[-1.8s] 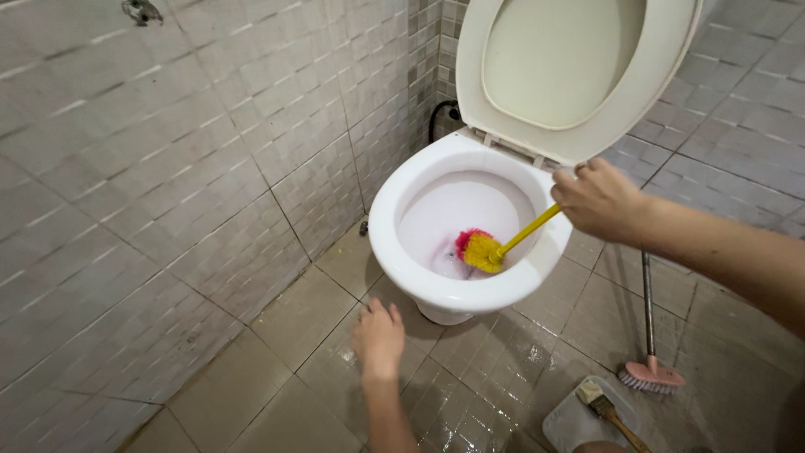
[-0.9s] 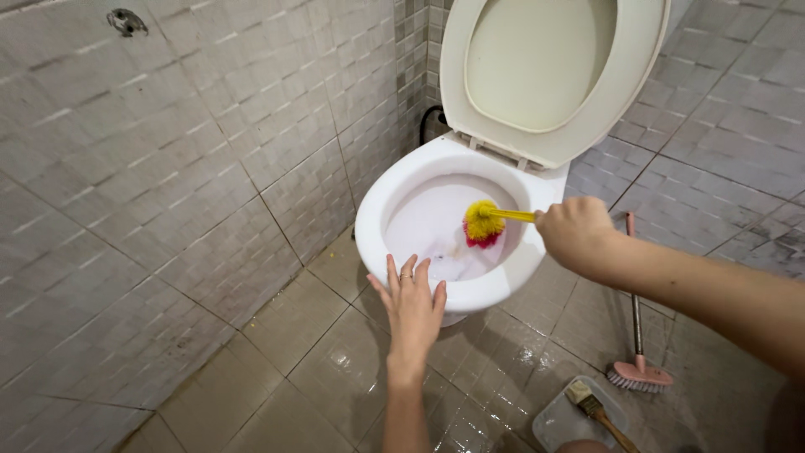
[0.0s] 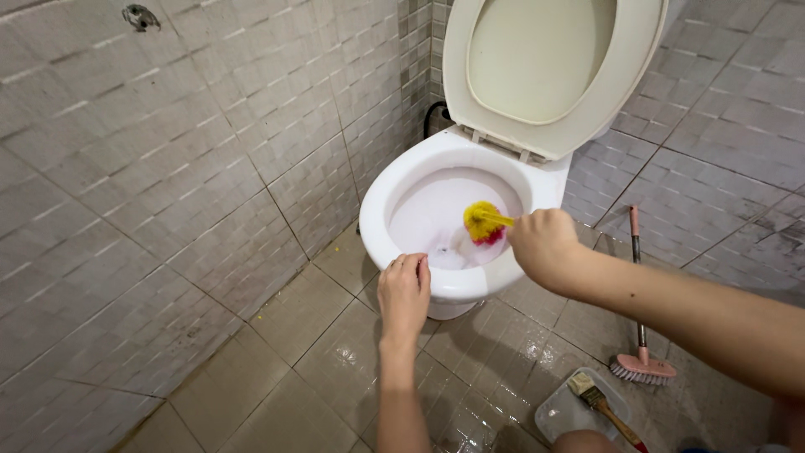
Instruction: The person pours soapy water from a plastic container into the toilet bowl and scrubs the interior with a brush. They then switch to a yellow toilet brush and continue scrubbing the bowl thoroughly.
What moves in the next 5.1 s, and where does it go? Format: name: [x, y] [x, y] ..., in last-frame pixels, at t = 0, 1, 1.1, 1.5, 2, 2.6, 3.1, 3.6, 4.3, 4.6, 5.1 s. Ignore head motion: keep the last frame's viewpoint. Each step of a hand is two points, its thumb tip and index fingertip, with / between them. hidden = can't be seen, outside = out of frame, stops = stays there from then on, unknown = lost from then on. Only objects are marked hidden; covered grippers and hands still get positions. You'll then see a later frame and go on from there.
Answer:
yellow toilet brush with red-tipped bristles: [491, 220] [462, 202] [463, 205] [461, 196] [455, 200] [506, 211] [477, 209] [495, 196] [455, 195] [447, 247] [469, 180]
right hand: [527, 242]/[529, 244] [510, 222]/[517, 224] [513, 225]/[518, 222] [512, 216]/[511, 212] [512, 226]/[497, 210] [565, 220]/[565, 220] [532, 209]/[536, 213] [543, 187]/[544, 188] [499, 209]/[496, 198] [522, 246]/[494, 238] [540, 190]/[524, 177]

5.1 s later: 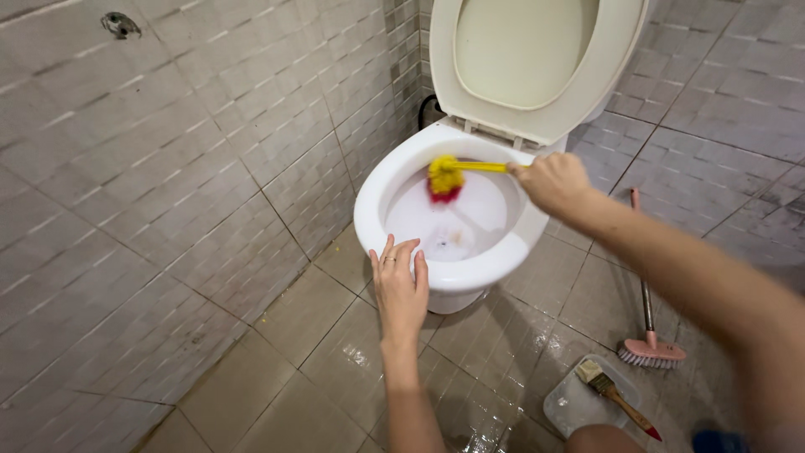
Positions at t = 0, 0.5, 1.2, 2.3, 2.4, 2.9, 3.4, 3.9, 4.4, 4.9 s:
yellow toilet brush with red-tipped bristles: [455, 167] [435, 239] [483, 213] [446, 235] [441, 225] [439, 239] [464, 217] [438, 238] [436, 246] [473, 204]
right hand: [527, 173]/[510, 161] [509, 229]/[480, 223] [540, 207]/[540, 206] [466, 215]/[461, 212] [468, 198]/[465, 197] [453, 218]/[452, 216] [504, 197]/[505, 197] [475, 223]/[474, 223] [463, 235]/[464, 232] [518, 184]/[518, 181]

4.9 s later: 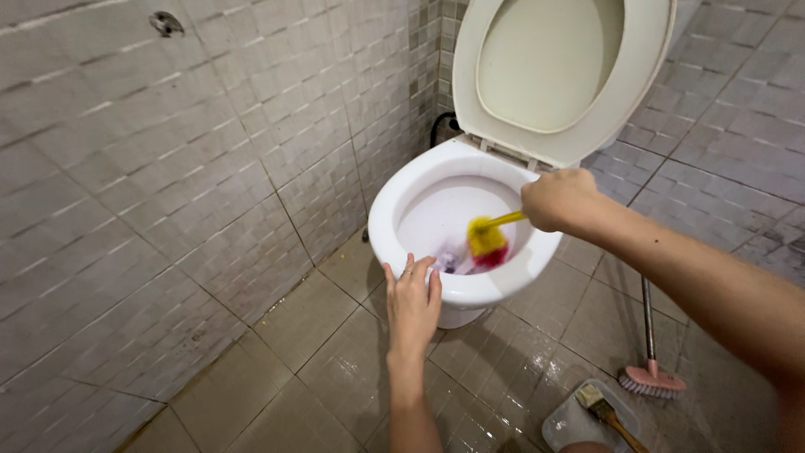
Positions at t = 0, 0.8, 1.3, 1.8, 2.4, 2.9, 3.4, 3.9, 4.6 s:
yellow toilet brush with red-tipped bristles: [489, 228] [452, 208] [458, 206] [453, 202] [495, 250] [484, 191] [460, 249] [473, 196] [462, 202]
left hand: [434, 271]/[431, 261] [440, 272]/[437, 261] [438, 271]/[436, 259] [441, 274]/[437, 262] [443, 275]/[441, 263] [441, 275]/[439, 261] [447, 276]/[443, 263] stops
right hand: [535, 212]/[534, 209] [492, 212]/[493, 214] [489, 225]/[498, 231] [486, 230]/[478, 213] [569, 243]/[562, 241] [538, 213]/[540, 208] [535, 259]/[535, 262] [527, 216]/[528, 206] [525, 218]/[520, 206]

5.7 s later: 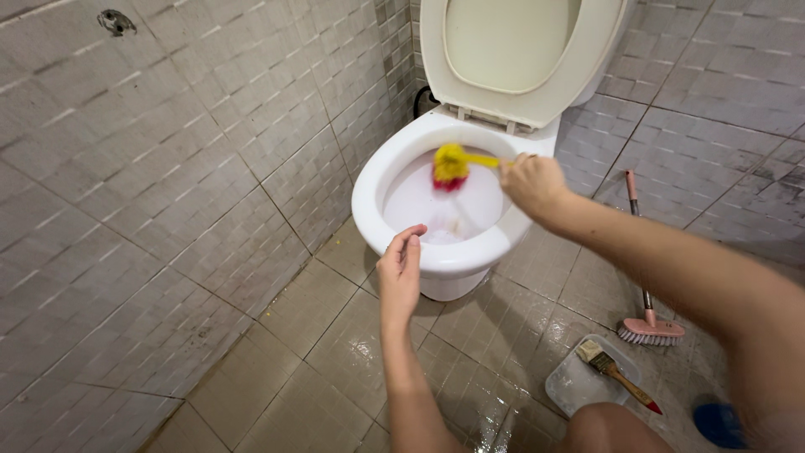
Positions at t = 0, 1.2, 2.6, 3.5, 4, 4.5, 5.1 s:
yellow toilet brush with red-tipped bristles: [460, 159] [429, 200] [442, 178] [428, 162] [420, 216] [475, 200] [453, 174]
left hand: [413, 236]/[421, 227] [380, 237]/[394, 223] [392, 233]/[394, 219] stops
right hand: [517, 175]/[522, 167] [505, 207]/[496, 202] [499, 165]/[485, 151] [480, 174]/[480, 174] [481, 214]/[475, 206] [533, 178]/[524, 173] [517, 169]/[515, 166]

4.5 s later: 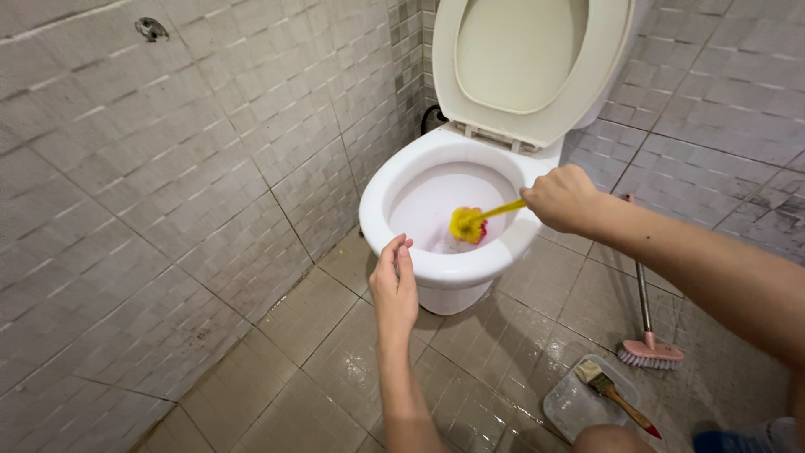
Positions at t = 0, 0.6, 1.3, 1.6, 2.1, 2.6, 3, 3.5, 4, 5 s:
yellow toilet brush with red-tipped bristles: [479, 219] [458, 192] [467, 204] [474, 198] [490, 194] [494, 192] [440, 197] [481, 237] [455, 200] [433, 233]
left hand: [400, 247]/[401, 235] [402, 247]/[402, 233] [407, 247]/[406, 235] [413, 250]/[412, 237] [424, 254]/[422, 241] [421, 256]/[420, 243] [425, 254]/[423, 241] [419, 255]/[419, 243] stops
right hand: [536, 199]/[528, 194] [522, 190]/[519, 187] [517, 193]/[517, 196] [532, 186]/[534, 187] [544, 192]/[544, 194] [534, 203]/[535, 204] [491, 222]/[513, 217] [550, 216]/[578, 208] [495, 194]/[511, 192] [481, 220]/[495, 207]

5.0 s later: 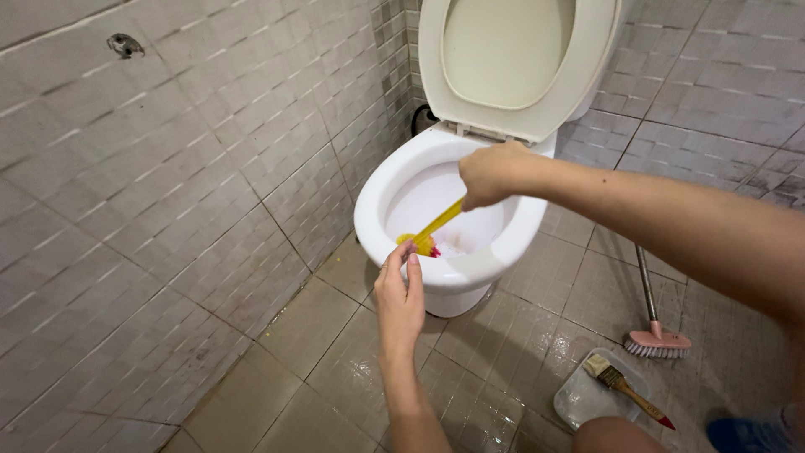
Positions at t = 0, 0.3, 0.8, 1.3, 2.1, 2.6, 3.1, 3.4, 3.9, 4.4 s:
yellow toilet brush with red-tipped bristles: [428, 232] [424, 192] [433, 199] [493, 200] [447, 198] [438, 181] [437, 184] [469, 172] [408, 208] [501, 190]
left hand: [409, 254]/[408, 242] [409, 255]/[408, 243] [412, 254]/[411, 240] [409, 254]/[407, 240] [412, 258]/[410, 243] [411, 254]/[408, 239] [393, 257]/[390, 242] [387, 259]/[384, 243] [404, 257]/[402, 242] [405, 258]/[402, 242]
right hand: [476, 215]/[490, 200] [491, 196]/[507, 199] [477, 220]/[499, 217] [542, 189]/[552, 173] [497, 198]/[501, 198] [501, 186]/[495, 178] [494, 199]/[484, 184] [519, 187]/[527, 189] [477, 229]/[501, 228] [568, 169]/[588, 163]

